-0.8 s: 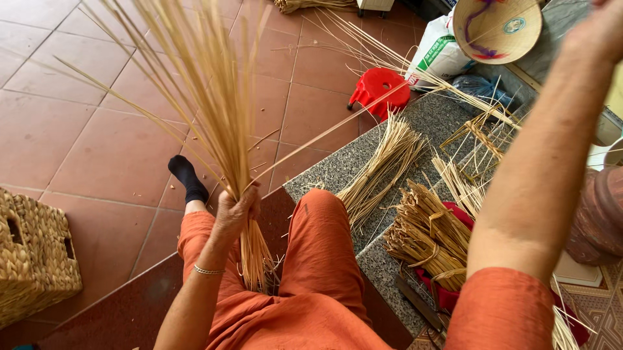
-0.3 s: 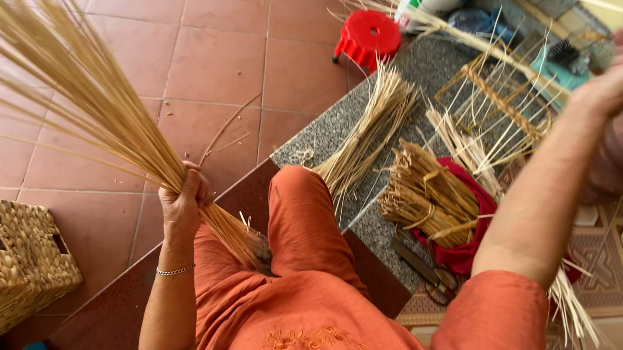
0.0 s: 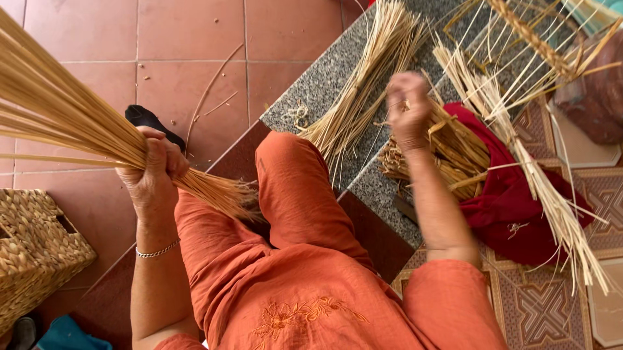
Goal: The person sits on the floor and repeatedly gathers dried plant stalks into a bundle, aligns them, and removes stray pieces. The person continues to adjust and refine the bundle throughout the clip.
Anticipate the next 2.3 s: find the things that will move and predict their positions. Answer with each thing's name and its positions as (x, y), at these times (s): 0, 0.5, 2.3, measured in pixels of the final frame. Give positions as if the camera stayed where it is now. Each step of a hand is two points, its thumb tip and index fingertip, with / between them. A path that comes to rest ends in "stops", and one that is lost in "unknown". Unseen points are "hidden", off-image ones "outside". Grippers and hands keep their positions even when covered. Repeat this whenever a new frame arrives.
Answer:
bundle of long golden stalks: (102, 131) (99, 116) (224, 108)
left hand: (153, 142)/(161, 139) (165, 124)/(173, 125) (251, 158)/(216, 127)
right hand: (395, 85)/(397, 83) (327, 157)/(324, 152) (200, 91)/(210, 81)

